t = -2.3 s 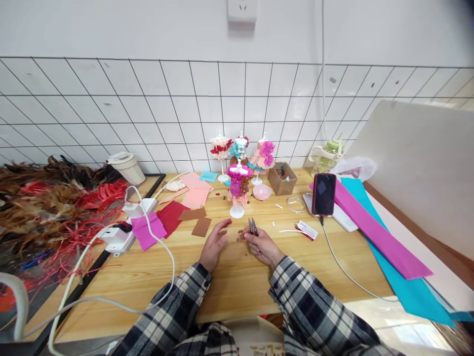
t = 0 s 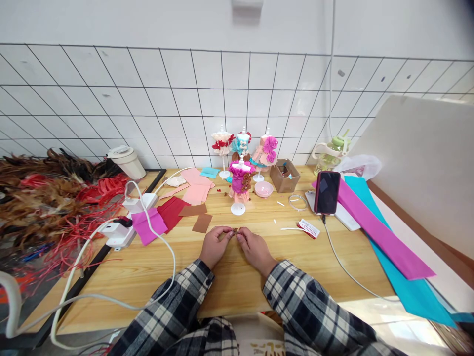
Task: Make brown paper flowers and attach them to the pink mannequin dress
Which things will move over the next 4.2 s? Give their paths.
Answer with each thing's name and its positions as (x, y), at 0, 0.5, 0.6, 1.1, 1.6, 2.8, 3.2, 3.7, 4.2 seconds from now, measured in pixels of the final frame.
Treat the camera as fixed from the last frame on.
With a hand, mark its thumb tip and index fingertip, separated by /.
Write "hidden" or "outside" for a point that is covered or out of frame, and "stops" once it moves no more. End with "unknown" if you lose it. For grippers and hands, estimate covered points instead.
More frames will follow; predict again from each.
black thread snips: hidden hidden hidden hidden (242, 228) (252, 223) stops
left hand: (232, 232)/(233, 232) (233, 233)/(235, 232) (233, 232)/(235, 232) (233, 232)/(235, 232) (232, 230)/(233, 229) (238, 238)/(243, 229) (238, 236)/(239, 235) (233, 232)/(235, 230) (235, 233)/(233, 225)

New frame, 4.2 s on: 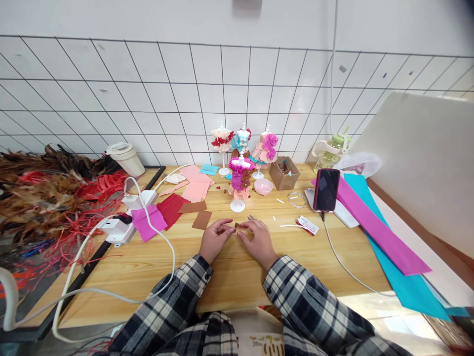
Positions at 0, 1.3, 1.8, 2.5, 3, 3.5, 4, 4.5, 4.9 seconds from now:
left hand: (235, 230)/(232, 222) (234, 230)/(233, 222) (232, 228)/(233, 234) (236, 232)/(235, 236) (238, 234)/(237, 235) (236, 235)/(235, 237) (237, 232)/(236, 233) stops

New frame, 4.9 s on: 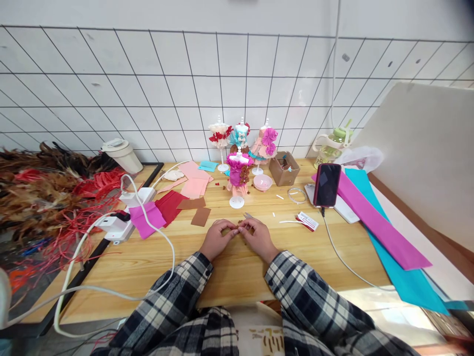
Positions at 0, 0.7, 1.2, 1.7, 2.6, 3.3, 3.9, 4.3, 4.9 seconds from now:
small brown paper flower piece: (236, 228) (238, 229) (238, 227) (237, 226) (237, 228) (233, 229) (233, 228) (231, 230) (225, 232)
right hand: (240, 228)/(240, 229) (244, 226)/(242, 228) (243, 225)/(242, 219) (241, 229)/(240, 229) (241, 229)/(240, 230) (239, 231)/(237, 230) (238, 231)/(234, 230) (241, 230)/(237, 230) (247, 226)/(249, 218)

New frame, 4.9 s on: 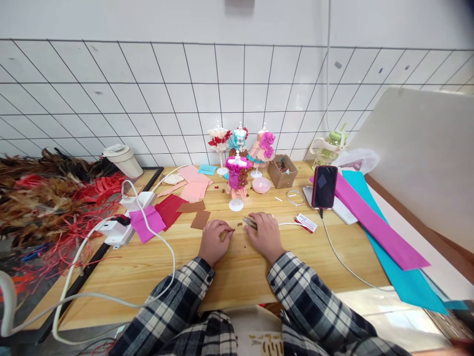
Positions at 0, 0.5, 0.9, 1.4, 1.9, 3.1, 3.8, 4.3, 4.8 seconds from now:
black thread snips: (251, 223) (250, 220) (243, 230) hidden hidden hidden hidden (262, 218) (271, 219)
small brown paper flower piece: (224, 234) (224, 232) (225, 230) (232, 231) (233, 231) (234, 233) (232, 232) (219, 226) (231, 226)
left hand: (231, 231)/(233, 232) (229, 230)/(230, 230) (230, 228)/(230, 229) (233, 230)/(234, 231) (234, 232)/(236, 232) (235, 233)/(237, 234) (233, 231)/(236, 231) (224, 225)/(225, 224) (230, 228)/(229, 225)
right hand: (246, 228)/(249, 220) (253, 225)/(253, 223) (242, 233)/(240, 230) (238, 234)/(240, 236) (239, 234)/(240, 237) (240, 234)/(240, 240) (240, 234)/(240, 241) (264, 220)/(263, 214) (235, 229)/(235, 226)

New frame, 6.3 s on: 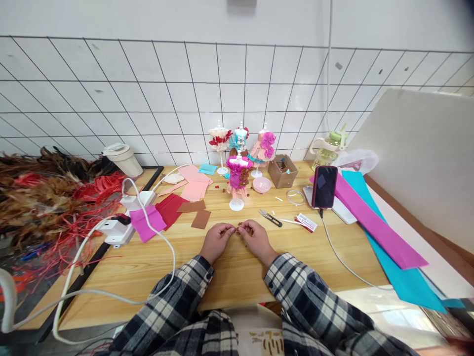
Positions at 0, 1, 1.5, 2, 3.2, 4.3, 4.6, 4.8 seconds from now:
small brown paper flower piece: (237, 229) (238, 228) (237, 228) (239, 228) (243, 217) (243, 191) stops
left hand: (233, 229)/(234, 230) (234, 230)/(234, 232) (235, 230)/(234, 233) (235, 231)/(234, 234) (234, 209)/(228, 200) (237, 207)/(236, 203) stops
right hand: (240, 229)/(240, 232) (239, 230)/(239, 233) (240, 233)/(239, 234) (239, 234)/(238, 234) (247, 215)/(247, 216) (245, 190)/(245, 190) stops

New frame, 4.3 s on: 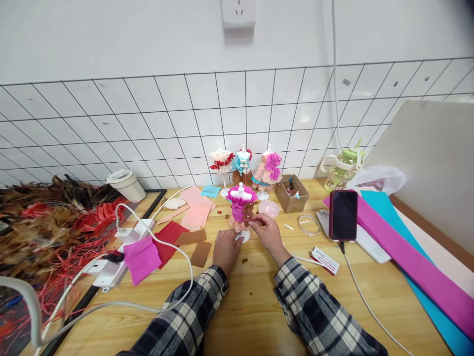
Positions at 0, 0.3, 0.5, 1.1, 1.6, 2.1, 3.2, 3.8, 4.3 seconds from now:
small brown paper flower piece: (248, 222) (248, 223) (249, 222) (250, 223) (262, 227) (266, 251) (281, 207) hidden hidden
mini mannequin in magenta-pink dress with brown flowers: (241, 211) (241, 210) (241, 210) (241, 210) (241, 210) (242, 209) (242, 209) (241, 210) (222, 211)
left hand: (242, 239)/(242, 233) (242, 239)/(241, 234) (242, 239)/(242, 235) (243, 239)/(241, 235) (242, 239)/(241, 235) (233, 235)/(237, 228) (209, 263)/(215, 257) stops
right hand: (250, 222)/(251, 221) (251, 223)/(252, 223) (252, 224)/(251, 224) (251, 225)/(252, 225) (260, 229)/(261, 222) (267, 258)/(263, 254) (282, 209)/(278, 208) (244, 256)/(241, 244) (232, 246)/(231, 244)

